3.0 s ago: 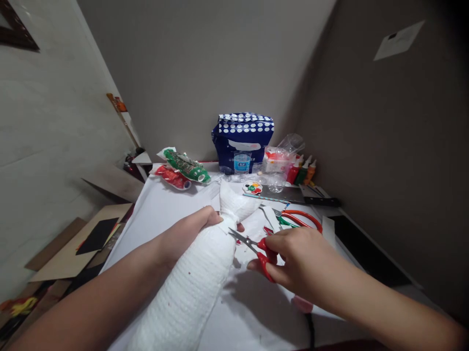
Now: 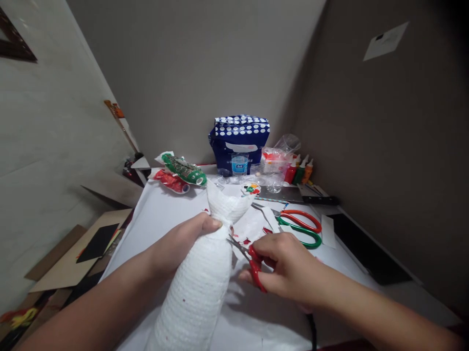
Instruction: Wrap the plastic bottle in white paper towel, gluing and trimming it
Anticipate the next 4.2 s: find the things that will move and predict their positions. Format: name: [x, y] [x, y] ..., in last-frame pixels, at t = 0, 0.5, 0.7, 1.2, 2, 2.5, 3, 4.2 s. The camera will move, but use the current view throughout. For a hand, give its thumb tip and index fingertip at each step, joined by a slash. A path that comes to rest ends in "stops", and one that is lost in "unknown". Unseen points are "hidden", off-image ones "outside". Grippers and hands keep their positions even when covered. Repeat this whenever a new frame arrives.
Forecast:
plastic bottle wrapped in white paper towel: [203, 278] [205, 277] [206, 277] [210, 280] [220, 283] [219, 281] stops
small red-handled scissors: [250, 258] [250, 260] [252, 262] [252, 258] [256, 257] [258, 254] [256, 256] [259, 260]
left hand: [223, 223]/[233, 239] [225, 231]/[231, 245] [232, 229]/[236, 240] [224, 229]/[236, 234] [225, 248]/[247, 249] [224, 248]/[242, 247] [224, 246]/[242, 246] [242, 259]/[253, 246]
right hand: [243, 274]/[265, 274] [253, 271]/[269, 275] [250, 273]/[268, 279] [243, 273]/[268, 277] [261, 265]/[273, 266] [265, 259]/[277, 265] [265, 263]/[275, 267] [264, 263]/[275, 275]

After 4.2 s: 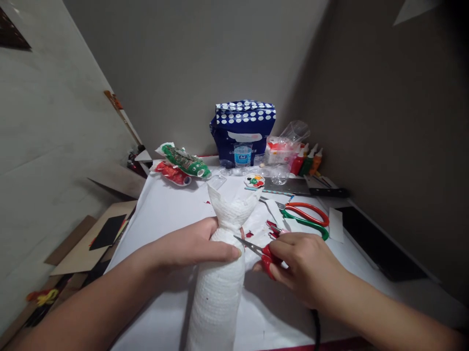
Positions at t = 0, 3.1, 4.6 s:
plastic bottle wrapped in white paper towel: [220, 276] [180, 182] [148, 166]
small red-handled scissors: [262, 254] [283, 207] [259, 229]
left hand: [244, 256]/[257, 242] [212, 211]/[216, 176] [201, 212]/[206, 167]
right hand: [267, 257]/[279, 270] [256, 212]/[259, 204] [267, 233]/[277, 241]

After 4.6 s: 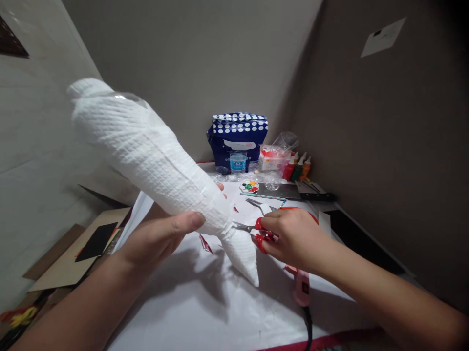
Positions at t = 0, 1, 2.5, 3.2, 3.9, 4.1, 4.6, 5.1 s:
plastic bottle wrapped in white paper towel: [160, 171] [166, 172] [219, 211] [227, 223] [234, 224] [234, 224] [234, 224] [220, 215]
small red-handled scissors: [254, 231] [255, 234] [251, 201] [236, 204] [225, 257] [218, 269] [260, 196] [248, 194]
left hand: [204, 212]/[207, 172] [195, 217]/[212, 182] [228, 241]/[244, 218] [228, 230]/[215, 231] [226, 296]/[217, 291] [221, 294]/[225, 294] [233, 230]/[212, 245] [230, 216]/[226, 225]
right hand: [262, 234]/[271, 241] [263, 236]/[271, 244] [230, 211]/[241, 216] [221, 219]/[236, 219] [216, 289]/[216, 294] [216, 292]/[210, 302] [255, 202]/[257, 207] [244, 202]/[242, 210]

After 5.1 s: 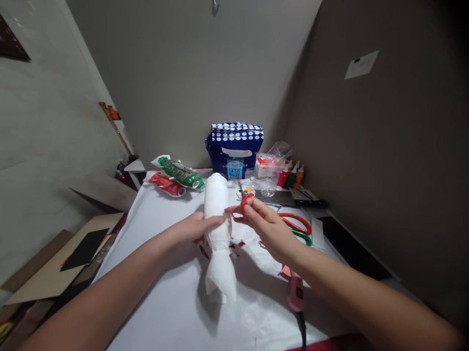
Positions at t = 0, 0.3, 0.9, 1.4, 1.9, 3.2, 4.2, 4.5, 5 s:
plastic bottle wrapped in white paper towel: [218, 219] [226, 222] [224, 205] [188, 178] [173, 168] [212, 194] [215, 198] stops
small red-handled scissors: [244, 200] [258, 196] [266, 202] [255, 210] [258, 220] [249, 255] stops
left hand: [227, 221]/[223, 230] [217, 211]/[235, 228] [232, 219]/[239, 215] [207, 196]/[211, 184] [202, 193]/[201, 176] [218, 218]/[228, 212] unknown
right hand: [241, 208]/[238, 215] [247, 203]/[245, 206] [250, 212]/[253, 218] [244, 222]/[248, 224] [255, 226]/[257, 236] [253, 264]/[263, 269] [252, 266]/[264, 271] [250, 265]/[262, 269] [252, 261]/[260, 268]

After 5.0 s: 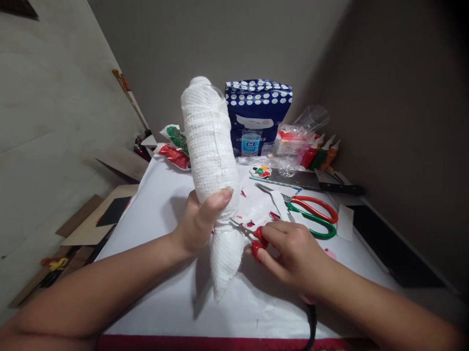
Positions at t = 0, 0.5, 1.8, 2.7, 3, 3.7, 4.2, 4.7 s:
plastic bottle wrapped in white paper towel: [212, 164] [206, 161] [207, 159] [235, 178] [236, 176] [213, 168] stops
small red-handled scissors: [254, 237] [255, 233] [256, 231] [268, 235] [267, 235] [257, 225] stops
left hand: [226, 188]/[241, 188] [227, 185]/[236, 188] [225, 183]/[236, 185] [255, 212]/[250, 214] [255, 217]/[254, 213] [228, 179]/[240, 177] [228, 182]/[239, 176] [224, 184]/[239, 179]
right hand: [260, 245]/[269, 254] [261, 241]/[269, 250] [263, 238]/[269, 247] [255, 243]/[261, 249] [253, 245]/[258, 248] [266, 231]/[270, 234] [267, 231]/[270, 235] [264, 228]/[270, 235]

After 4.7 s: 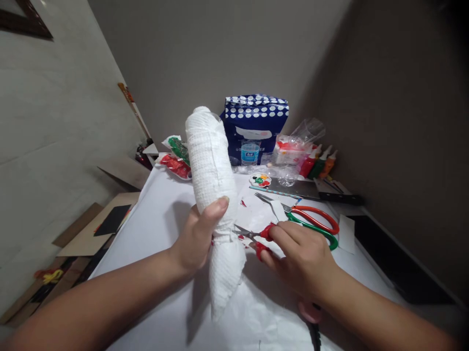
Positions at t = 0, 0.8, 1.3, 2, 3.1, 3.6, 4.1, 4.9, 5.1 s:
plastic bottle wrapped in white paper towel: [213, 181] [212, 184] [213, 186] [216, 189] [189, 161] [158, 150] [111, 137] [146, 196] [189, 197]
small red-handled scissors: [256, 237] [258, 238] [260, 238] [261, 237] [240, 220] [244, 283] [309, 214] [324, 217] [333, 219]
left hand: [224, 197]/[239, 191] [225, 198]/[238, 190] [227, 199]/[242, 192] [228, 199]/[245, 203] [222, 202]/[226, 204] [206, 201]/[208, 201] [210, 187]/[199, 165] unknown
right hand: [265, 241]/[271, 248] [263, 242]/[272, 249] [266, 236]/[272, 249] [269, 234]/[274, 250] [234, 237]/[241, 241] [218, 297]/[241, 301] [308, 215]/[309, 210] [262, 183]/[259, 185] [291, 167]/[290, 173]

